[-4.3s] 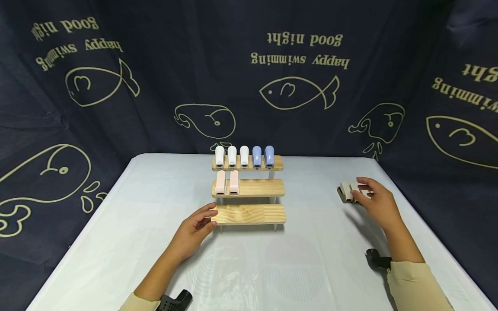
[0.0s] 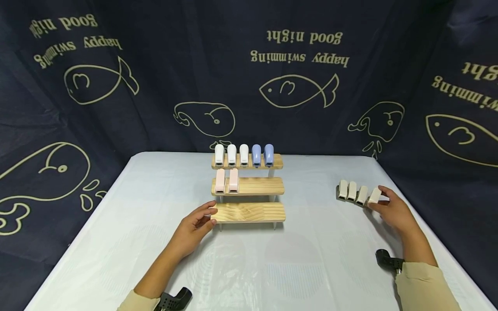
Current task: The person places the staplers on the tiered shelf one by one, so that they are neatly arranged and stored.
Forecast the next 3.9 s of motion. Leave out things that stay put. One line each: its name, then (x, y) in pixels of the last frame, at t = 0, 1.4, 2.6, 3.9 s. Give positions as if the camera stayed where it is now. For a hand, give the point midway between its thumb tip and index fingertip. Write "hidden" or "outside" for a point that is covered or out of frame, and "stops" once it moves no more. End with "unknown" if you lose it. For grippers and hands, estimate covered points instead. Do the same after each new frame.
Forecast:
cream mini stapler: (373, 197) (314, 183) (248, 183) (245, 182)
right hand: (377, 196) (315, 181) (247, 182) (243, 182)

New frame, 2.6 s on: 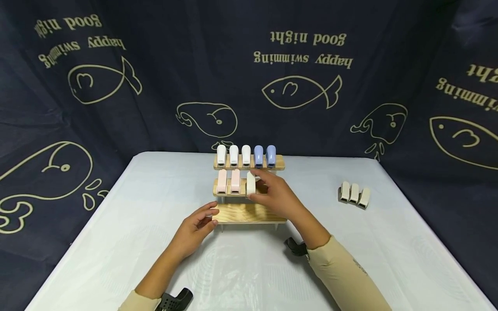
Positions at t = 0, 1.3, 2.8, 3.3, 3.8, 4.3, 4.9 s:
right hand: (249, 183) (245, 182) (245, 180) (247, 181) (263, 183) (321, 180) (364, 183)

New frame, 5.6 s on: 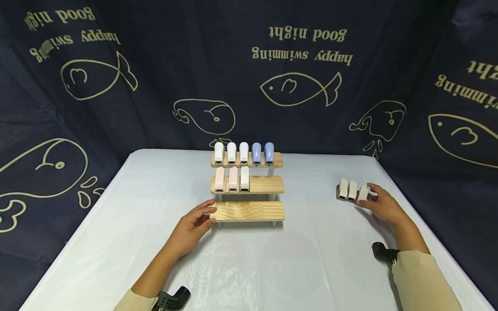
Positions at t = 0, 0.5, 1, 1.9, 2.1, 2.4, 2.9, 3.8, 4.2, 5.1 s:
cream mini stapler: (363, 195) (362, 195) (362, 195) (362, 193) (363, 192) (359, 189) (345, 183) (313, 176) (295, 177) (261, 181)
right hand: (365, 193) (363, 194) (363, 194) (365, 193) (365, 192) (360, 189) (346, 182) (313, 176) (296, 178) (261, 182)

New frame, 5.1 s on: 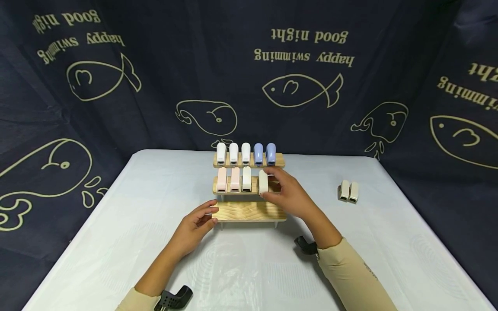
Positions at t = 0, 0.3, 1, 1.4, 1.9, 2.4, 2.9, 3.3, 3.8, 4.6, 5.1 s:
right hand: (263, 182) (259, 183) (258, 181) (258, 182) (258, 182) (267, 179) (322, 184) (353, 186) (356, 187) stops

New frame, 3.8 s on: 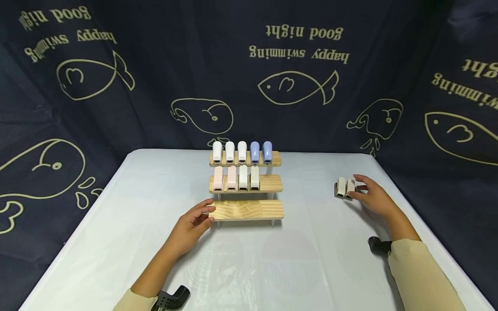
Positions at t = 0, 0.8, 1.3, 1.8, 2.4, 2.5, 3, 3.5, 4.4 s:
cream mini stapler: (350, 189) (349, 188) (352, 188) (351, 183) (329, 173) (325, 172) (302, 172) (283, 175) (267, 180)
right hand: (352, 184) (351, 187) (354, 187) (354, 180) (331, 170) (326, 170) (303, 170) (284, 174) (266, 180)

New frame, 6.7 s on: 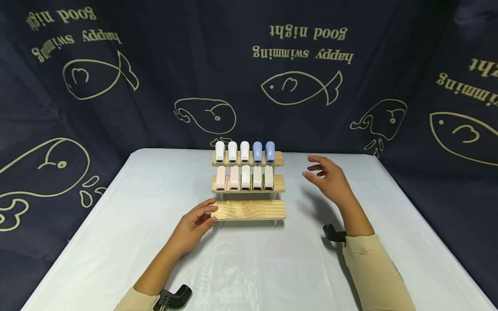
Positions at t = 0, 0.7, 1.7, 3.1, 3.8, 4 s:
cream mini stapler: (343, 189) (343, 189) (343, 188) (320, 175) (291, 177) (285, 178)
right hand: (307, 166) (342, 178) (344, 186) (321, 174) (292, 177) (285, 179)

